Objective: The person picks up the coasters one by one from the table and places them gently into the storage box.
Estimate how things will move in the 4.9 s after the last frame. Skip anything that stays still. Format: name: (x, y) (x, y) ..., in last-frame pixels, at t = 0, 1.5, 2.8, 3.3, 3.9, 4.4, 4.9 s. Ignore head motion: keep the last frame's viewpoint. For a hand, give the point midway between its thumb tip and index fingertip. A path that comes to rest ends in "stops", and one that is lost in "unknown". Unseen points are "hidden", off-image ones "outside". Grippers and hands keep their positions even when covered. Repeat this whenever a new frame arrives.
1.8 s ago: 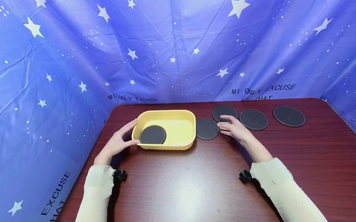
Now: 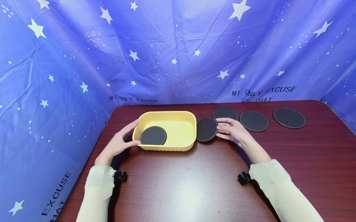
round black coaster: (207, 129) (211, 127) (205, 124) (199, 123) (189, 124) (176, 126) (163, 128)
right hand: (219, 124) (226, 121) (221, 119) (215, 118) (205, 120) (191, 121) (175, 123)

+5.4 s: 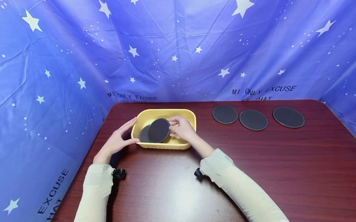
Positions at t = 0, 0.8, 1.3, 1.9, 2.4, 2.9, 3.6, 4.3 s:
round black coaster: (159, 131) (152, 133) stops
right hand: (170, 125) (167, 131) (167, 131) (166, 130) (168, 124) (193, 116) (255, 109) (291, 109)

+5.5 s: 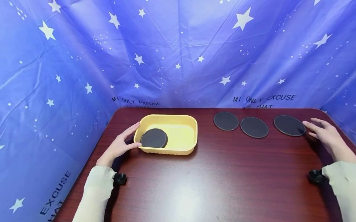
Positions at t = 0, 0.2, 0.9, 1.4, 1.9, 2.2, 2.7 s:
round black coaster: (290, 126) (290, 126) hidden hidden (279, 128) stops

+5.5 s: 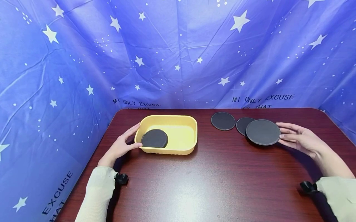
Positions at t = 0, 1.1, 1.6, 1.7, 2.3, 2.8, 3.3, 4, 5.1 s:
round black coaster: (263, 132) (246, 131) (239, 130) (237, 130) (225, 131) (215, 132) (204, 131) (184, 128) (161, 132)
right hand: (284, 131) (266, 128) (258, 127) (256, 127) (242, 126) (231, 127) (219, 126) (199, 125) (173, 129)

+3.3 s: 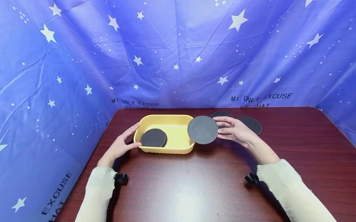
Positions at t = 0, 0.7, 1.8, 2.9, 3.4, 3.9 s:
round black coaster: (202, 130) (183, 127) (160, 132) (153, 138) stops
right hand: (218, 125) (198, 124) (172, 128) (167, 132) (173, 126) (189, 120)

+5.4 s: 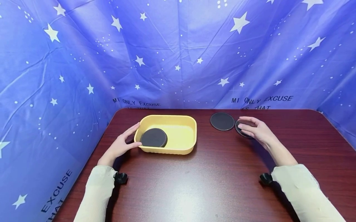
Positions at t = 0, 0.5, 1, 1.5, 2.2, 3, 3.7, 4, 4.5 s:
right hand: (244, 122) (254, 119) (259, 124) (258, 128) (259, 127) (265, 127) (270, 128) (268, 127) (261, 124)

